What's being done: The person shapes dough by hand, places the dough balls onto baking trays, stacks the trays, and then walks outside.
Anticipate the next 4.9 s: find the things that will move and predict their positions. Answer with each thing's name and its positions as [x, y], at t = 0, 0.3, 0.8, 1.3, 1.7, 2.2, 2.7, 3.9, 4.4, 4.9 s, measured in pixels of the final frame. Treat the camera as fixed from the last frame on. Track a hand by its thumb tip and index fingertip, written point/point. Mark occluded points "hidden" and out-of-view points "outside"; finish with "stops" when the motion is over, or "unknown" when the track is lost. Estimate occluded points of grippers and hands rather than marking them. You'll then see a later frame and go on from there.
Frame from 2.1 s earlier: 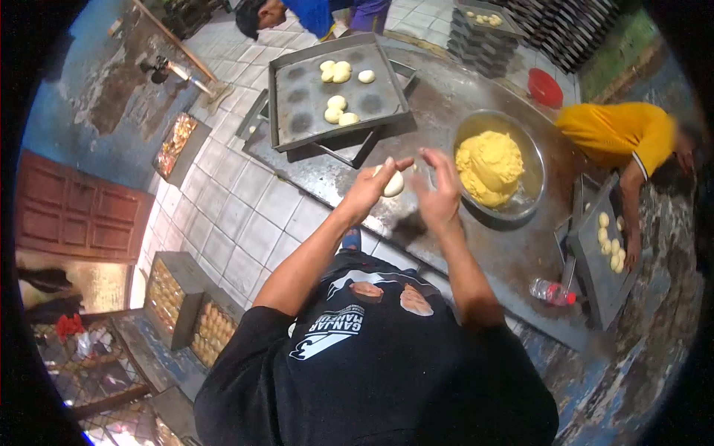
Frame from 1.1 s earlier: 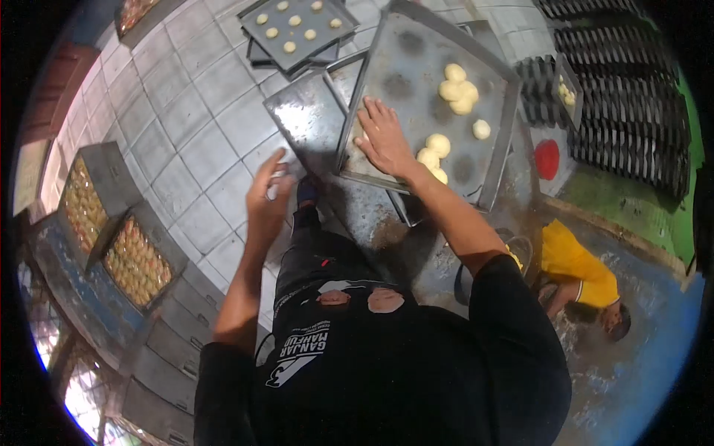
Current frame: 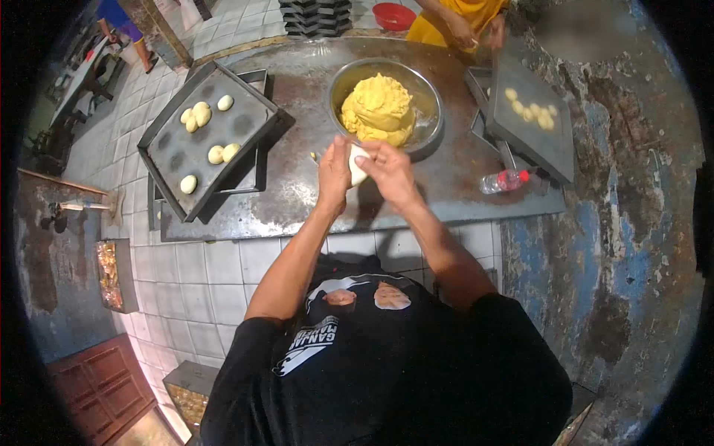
pale dough ball: [357, 165] [345, 179] [347, 123] [373, 124] [376, 140] [322, 171] [209, 180] [173, 160] stops
pale dough ball: [231, 153] [231, 153] [231, 153] [231, 153] [231, 153] [231, 153] [231, 153] [238, 127] [352, 164] [338, 156]
left hand: [341, 141]/[350, 145] [362, 178]/[360, 167] [350, 117]/[342, 104] [385, 122]/[373, 103] [401, 134]/[400, 128] [329, 157]/[332, 147] [169, 180]/[176, 174] [220, 141]/[223, 137] [343, 148]/[353, 160] [346, 161]/[346, 148]
right hand: [360, 159]/[360, 145] [352, 166]/[350, 159] [393, 96]/[392, 97] [389, 109]/[395, 97] [402, 143]/[403, 124] [330, 158]/[326, 145] [175, 171]/[180, 179] [228, 129]/[233, 121] [348, 175]/[347, 165] [348, 120]/[346, 115]

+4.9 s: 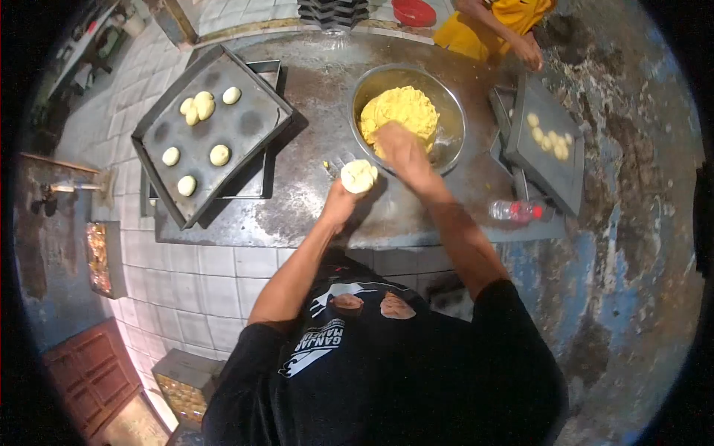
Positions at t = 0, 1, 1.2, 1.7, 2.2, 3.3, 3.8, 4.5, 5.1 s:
pale dough ball: [358, 176] [391, 155] [384, 163] [349, 203] [267, 176] [244, 127] stops
pale dough ball: [220, 155] [220, 155] [220, 155] [220, 155] [220, 155] [213, 167] [380, 231] [374, 153] [406, 140]
left hand: [370, 188]/[371, 172] [402, 168]/[390, 138] [417, 174]/[408, 161] [375, 212]/[357, 186] [232, 167]/[242, 155] [193, 185]/[198, 179] [369, 203]/[379, 218] [393, 167]/[386, 142] [417, 150]/[410, 128]
right hand: [379, 144]/[377, 137] [405, 153]/[409, 128] [435, 170]/[437, 147] [376, 221]/[368, 208] [242, 166]/[239, 174] [210, 165]/[211, 154] [380, 235]/[378, 218] [428, 120]/[433, 112] [429, 141]/[433, 124]

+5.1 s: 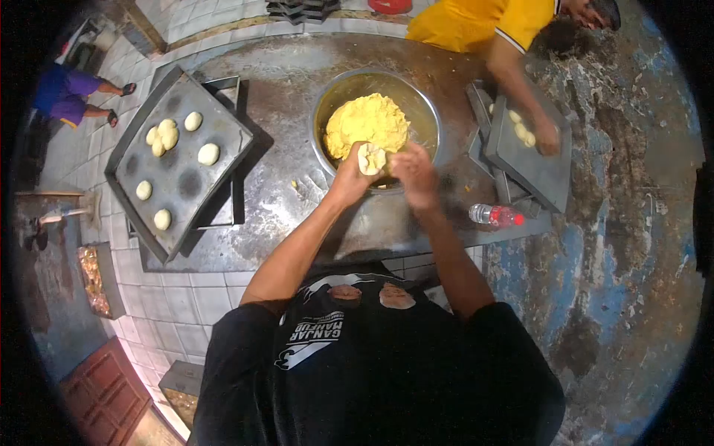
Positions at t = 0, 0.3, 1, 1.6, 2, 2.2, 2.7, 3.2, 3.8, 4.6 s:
pale dough ball: [371, 159] [372, 189] [347, 261] [260, 252] [175, 183] [178, 184] [184, 185] stops
pale dough ball: [168, 139] [168, 139] [168, 139] [168, 139] [168, 139] [168, 139] [169, 138] [213, 182] [360, 228] [337, 154]
left hand: [383, 172]/[375, 148] [393, 198]/[376, 174] [373, 267]/[366, 239] [234, 254]/[253, 229] [155, 228]/[151, 217] [147, 244]/[143, 234] [139, 182]/[132, 166] [193, 170]/[209, 165] [342, 238]/[340, 225] [351, 162]/[338, 141]
right hand: [394, 164]/[399, 142] [385, 213]/[383, 191] [371, 273]/[362, 257] [260, 270]/[253, 246] [163, 196]/[160, 179] [180, 199]/[163, 192] [165, 136]/[170, 127] [197, 186]/[197, 171] [367, 236]/[371, 216] [406, 125]/[401, 124]

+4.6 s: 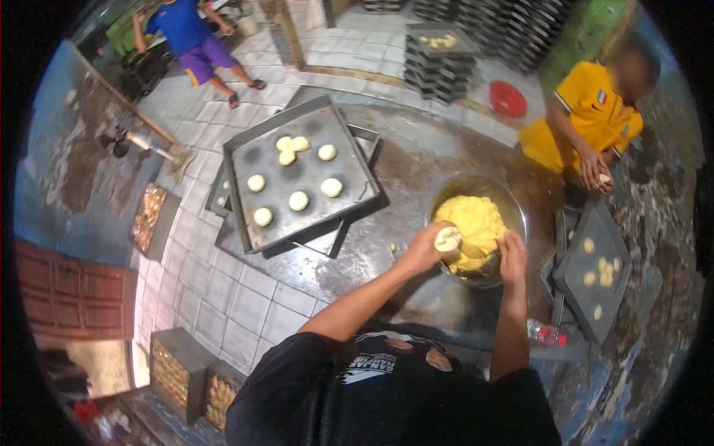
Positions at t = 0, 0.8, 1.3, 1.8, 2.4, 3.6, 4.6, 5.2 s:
pale dough ball: [447, 239] [443, 296] [406, 300] [404, 310] hidden hidden [250, 156] [250, 156]
pale dough ball: [299, 144] [299, 144] [299, 144] [299, 144] [299, 144] [299, 144] [353, 244] [408, 288]
left hand: [457, 249]/[453, 229] [459, 323]/[448, 301] [428, 317]/[431, 305] [419, 326]/[416, 320] [390, 322]/[411, 305] [214, 215]/[217, 208] [333, 224]/[339, 239] [419, 302]/[421, 286]
right hand: [503, 233]/[500, 231] [457, 310]/[462, 290] [435, 322]/[441, 306] [428, 334]/[433, 306] [396, 327]/[404, 323] [236, 161]/[235, 150] [341, 245]/[344, 233] [419, 303]/[420, 292]

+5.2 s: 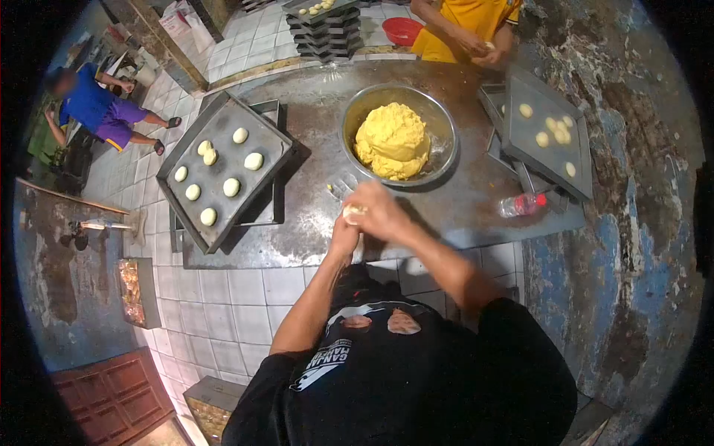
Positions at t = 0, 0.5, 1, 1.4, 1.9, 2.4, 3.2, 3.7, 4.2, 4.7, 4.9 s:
pale dough ball: [353, 212] [362, 158] [385, 161] [373, 191] [363, 222] [320, 215] [247, 147] [221, 122] stops
pale dough ball: [204, 147] [204, 147] [204, 147] [204, 147] [204, 147] [204, 147] [204, 147] [201, 150] [241, 147] [367, 181] [358, 193]
left hand: [364, 216]/[360, 202] [365, 153]/[357, 137] [401, 165]/[386, 147] [399, 192]/[394, 185] [395, 234]/[386, 206] [312, 205]/[317, 192] [198, 203]/[192, 193] [212, 165]/[200, 153] [233, 141]/[247, 141] [355, 193]/[354, 188] [367, 199]/[365, 185]
right hand: [353, 209]/[350, 198] [399, 122]/[397, 115] [404, 150]/[412, 131] [407, 190]/[404, 171] [383, 234]/[367, 204] [316, 204]/[315, 175] [211, 127]/[211, 117] [200, 151]/[199, 147] [237, 149]/[238, 135] [372, 178]/[373, 167] [361, 165]/[361, 161]

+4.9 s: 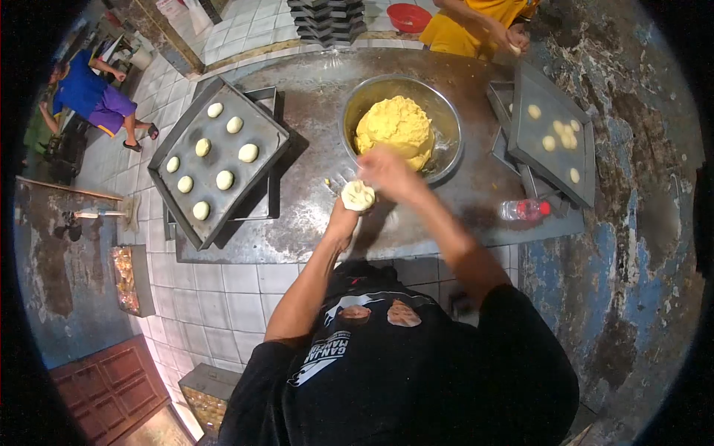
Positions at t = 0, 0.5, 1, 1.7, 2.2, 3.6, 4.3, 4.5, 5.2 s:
pale dough ball: [358, 195] [351, 130] [382, 145] [352, 223] [245, 200] [193, 137] stops
pale dough ball: [202, 147] [202, 147] [202, 147] [202, 147] [202, 147] [238, 181] [349, 205] [348, 173] [388, 154]
left hand: [367, 201]/[366, 185] [359, 130]/[349, 116] [398, 154]/[379, 128] [372, 225]/[362, 200] [211, 191]/[222, 179] [206, 181]/[220, 182] [358, 214]/[356, 198] [358, 181]/[347, 155] [396, 159]/[382, 139]
right hand: [364, 167]/[363, 162] [401, 108]/[399, 110] [397, 136]/[405, 121] [359, 233]/[345, 202] [218, 184]/[215, 194] [211, 188]/[208, 175] [354, 184]/[351, 180] [388, 128]/[389, 113] [396, 160]/[399, 136]

